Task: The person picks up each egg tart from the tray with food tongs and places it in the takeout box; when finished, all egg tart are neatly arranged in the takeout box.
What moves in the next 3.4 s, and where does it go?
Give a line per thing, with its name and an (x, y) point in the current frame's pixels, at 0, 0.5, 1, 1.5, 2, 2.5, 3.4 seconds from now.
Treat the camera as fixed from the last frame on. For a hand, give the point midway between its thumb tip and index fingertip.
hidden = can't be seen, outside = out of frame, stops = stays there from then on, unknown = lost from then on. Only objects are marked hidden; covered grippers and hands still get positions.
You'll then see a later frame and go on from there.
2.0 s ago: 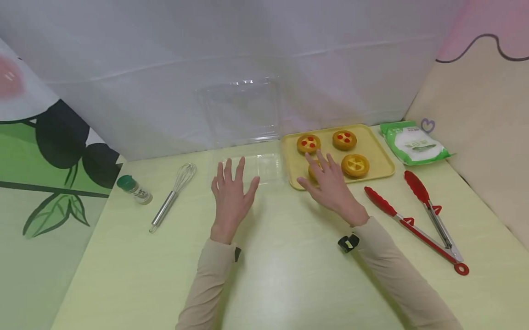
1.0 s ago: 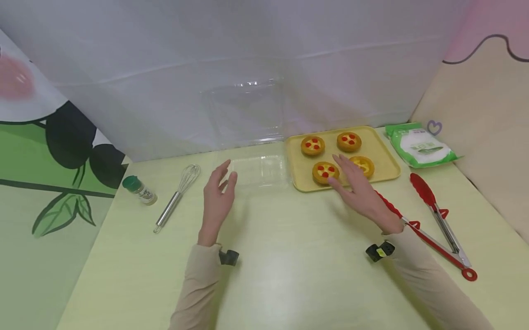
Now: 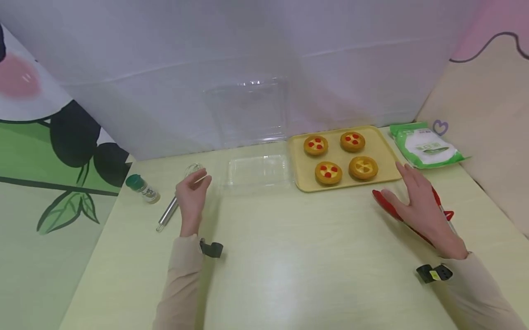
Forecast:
red and steel food tongs: (426, 218) (426, 218) (427, 221) (420, 202) (400, 169) (386, 152) (373, 147)
left hand: (202, 173) (211, 178) stops
right hand: (382, 177) (419, 197) (423, 233) (412, 217) (395, 180) (380, 164) (368, 158)

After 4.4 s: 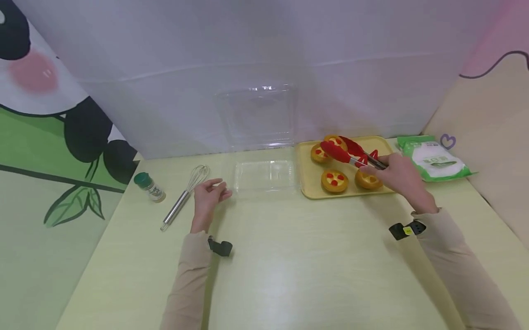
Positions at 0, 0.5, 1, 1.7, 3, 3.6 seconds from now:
red and steel food tongs: (366, 159) (340, 165) (304, 172) (281, 176) (278, 170) (307, 171)
egg tart with red topping: (334, 145) (309, 151) (275, 163) (254, 174) (246, 182) (246, 182)
right hand: (359, 173) (334, 177) (303, 184) (278, 188) (277, 179) (303, 181)

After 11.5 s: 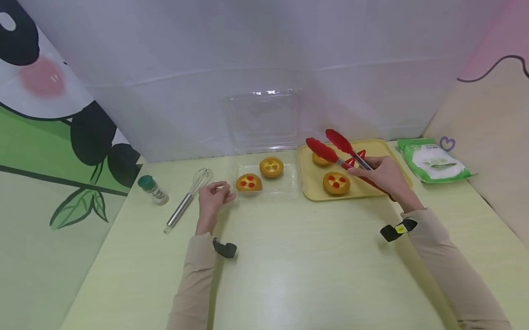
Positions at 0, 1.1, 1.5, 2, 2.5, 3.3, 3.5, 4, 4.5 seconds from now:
red and steel food tongs: (355, 161) (347, 162) (348, 162) (345, 168) (324, 177) (305, 174) (301, 174) (305, 168) (303, 168)
egg tart with red topping: (323, 157) (324, 156) (324, 153) (315, 153) (293, 167) (281, 171) (276, 172) (283, 168) (280, 167)
right hand: (345, 170) (344, 173) (344, 174) (339, 172) (319, 182) (305, 183) (300, 186) (304, 177) (302, 179)

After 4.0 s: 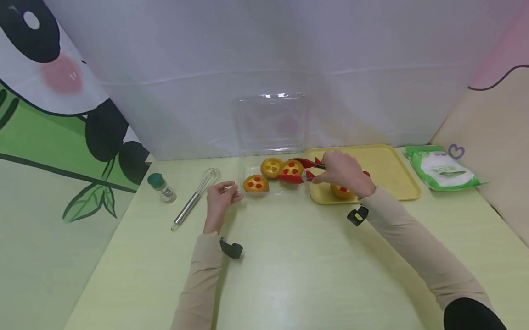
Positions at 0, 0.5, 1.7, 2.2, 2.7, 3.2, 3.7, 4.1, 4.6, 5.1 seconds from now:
red and steel food tongs: (312, 171) (311, 170) (310, 170) (338, 172) (366, 182) (376, 194) (376, 198) (374, 191) (339, 185) (315, 180)
egg tart with red topping: (342, 190) (342, 190) (342, 190) (342, 190) (342, 190) (342, 190) (344, 184) (339, 175) (303, 174) (286, 177)
right hand: (312, 180) (310, 181) (307, 177) (330, 179) (357, 188) (369, 199) (371, 203) (367, 196) (333, 190) (311, 185)

